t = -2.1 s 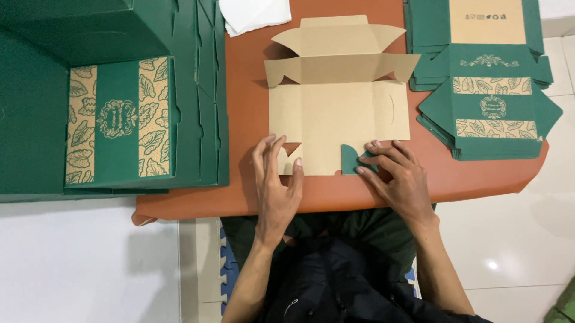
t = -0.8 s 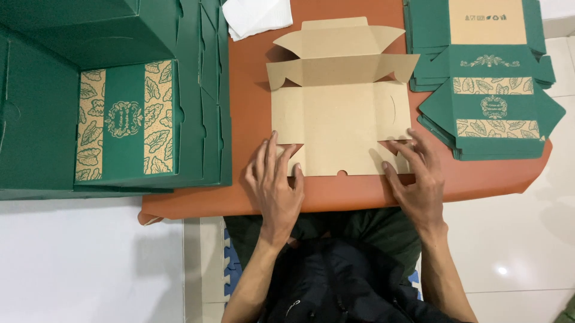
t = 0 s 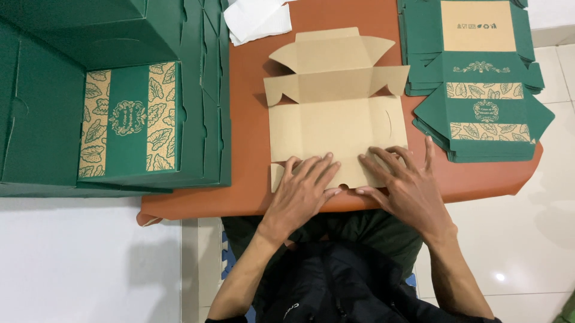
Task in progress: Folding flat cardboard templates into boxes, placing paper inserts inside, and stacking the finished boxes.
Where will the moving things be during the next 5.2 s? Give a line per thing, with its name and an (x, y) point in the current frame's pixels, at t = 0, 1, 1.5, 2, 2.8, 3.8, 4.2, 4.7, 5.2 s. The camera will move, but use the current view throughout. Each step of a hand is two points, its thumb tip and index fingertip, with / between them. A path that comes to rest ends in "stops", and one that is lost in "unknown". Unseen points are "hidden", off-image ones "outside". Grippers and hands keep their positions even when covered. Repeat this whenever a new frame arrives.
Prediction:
left hand: (339, 192)/(341, 164) (335, 156)/(336, 120) (335, 159)/(336, 124) (344, 169)/(344, 149) (332, 177)/(343, 157) (321, 175)/(338, 153) (289, 135)/(296, 109) (298, 117)/(293, 87) (348, 152)/(325, 121)
right hand: (356, 188)/(359, 158) (343, 152)/(347, 119) (341, 153)/(346, 121) (358, 164)/(358, 151) (398, 107)/(386, 94) (355, 143)/(347, 119) stops

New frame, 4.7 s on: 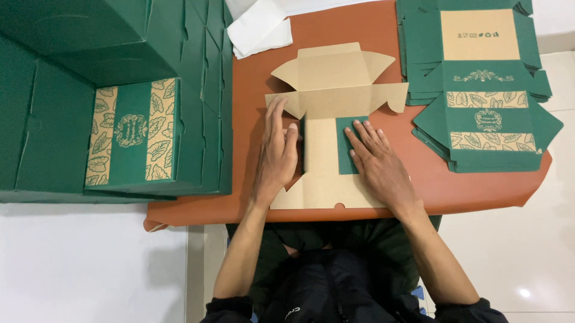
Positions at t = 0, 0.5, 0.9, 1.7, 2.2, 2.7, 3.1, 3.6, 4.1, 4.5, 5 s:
green and kraft cardboard box: (336, 133) (334, 132) (335, 133) (329, 144) (349, 117) (354, 121) (354, 121) (352, 113) (345, 111) (346, 115) (349, 116)
left hand: (292, 129)/(288, 99) (344, 162)/(322, 131) (343, 168)/(325, 135) (291, 163)/(286, 142) (298, 133)/(285, 105) (286, 195)/(314, 180) (312, 180)/(316, 175) (320, 154)/(323, 145) (321, 150)/(319, 145) (321, 181)/(320, 162) (348, 243)/(346, 249)
right hand: (351, 152)/(345, 128) (351, 152)/(344, 129) (346, 156)/(344, 130) (385, 92)/(383, 74) (420, 115)/(433, 89) (404, 160)/(407, 140) (365, 151)/(370, 150) (355, 148)/(361, 148) (343, 152)/(349, 147) (340, 146)/(345, 142) (335, 149)/(344, 144)

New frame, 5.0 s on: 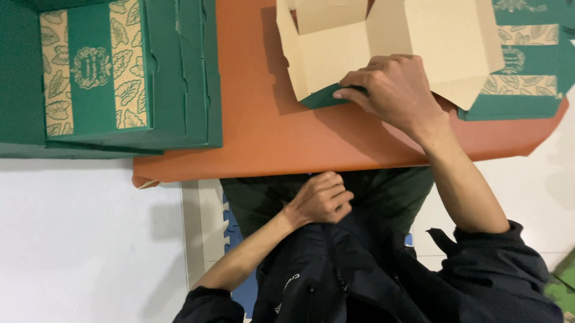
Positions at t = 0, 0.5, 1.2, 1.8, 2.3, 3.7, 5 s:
green and kraft cardboard box: (355, 52) (355, 50) (355, 51) (360, 44) (356, 43) (346, 42) (356, 60)
left hand: (346, 193)/(344, 199) (326, 184)/(319, 184) (334, 186)/(347, 174) (331, 95)/(322, 91) (333, 90)/(335, 81) (334, 95)/(335, 87) (344, 107)/(337, 115)
right hand: (337, 92)/(347, 87) (339, 93)/(346, 88) (337, 95)/(347, 92) (345, 95)/(347, 87) (416, 144)/(398, 78) (357, 95)/(364, 80) (414, 6)/(381, 14)

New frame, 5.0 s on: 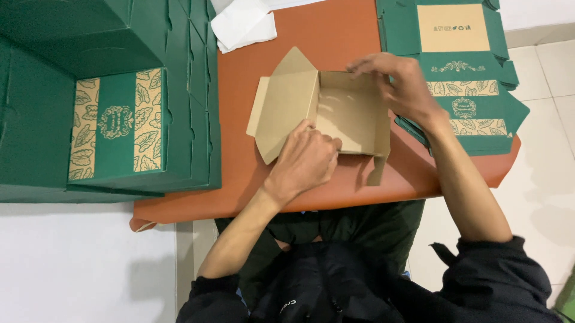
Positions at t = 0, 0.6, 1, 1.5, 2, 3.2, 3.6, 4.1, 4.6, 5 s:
green and kraft cardboard box: (337, 112) (339, 102) (338, 100) (337, 98) (339, 98) (339, 96) (342, 103) (341, 113) stops
white paper insert: (240, 22) (240, 22) (240, 22) (240, 22) (240, 22) (240, 22) (242, 10) (241, 1) (353, 108) (336, 136)
left hand: (330, 150)/(325, 157) (332, 134)/(334, 131) (340, 159)/(346, 110) (313, 146)/(316, 142) (321, 129)/(326, 114) (335, 140)/(340, 131) (238, 27)/(235, 9) (225, 1)/(229, 4) (338, 103)/(340, 91) (281, 64)/(271, 62)
right hand: (379, 71)/(353, 77) (372, 129)/(385, 130) (359, 125)/(365, 119) (349, 133)/(360, 122) (349, 140)/(358, 125) (344, 136)/(350, 125) (316, 139)/(318, 121) (364, 125)/(372, 111) (376, 121)/(379, 102) (391, 88)/(400, 64)

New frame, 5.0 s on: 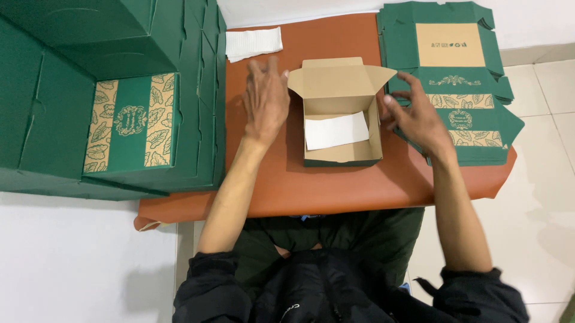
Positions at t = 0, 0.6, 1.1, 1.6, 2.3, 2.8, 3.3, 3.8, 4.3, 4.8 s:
green and kraft cardboard box: (341, 118) (340, 106) (343, 128) (342, 127) (342, 127) (340, 123) (337, 124) stops
left hand: (285, 74)/(276, 71) (287, 80)/(284, 34) (300, 130)/(310, 101) (301, 138)/(308, 109) (301, 151)/(308, 118) (319, 150)/(323, 126) (317, 152)/(322, 130) (320, 154)/(322, 126) (320, 157)/(323, 129) (321, 163)/(326, 134)
right hand: (389, 98)/(398, 76) (405, 75)/(416, 36) (389, 130)/(391, 98) (379, 134)/(385, 108) (378, 151)/(383, 115) (369, 142)/(370, 121) (365, 142)/(367, 124) (362, 145)/(365, 124) (361, 142)/(362, 124) (344, 165)/(346, 136)

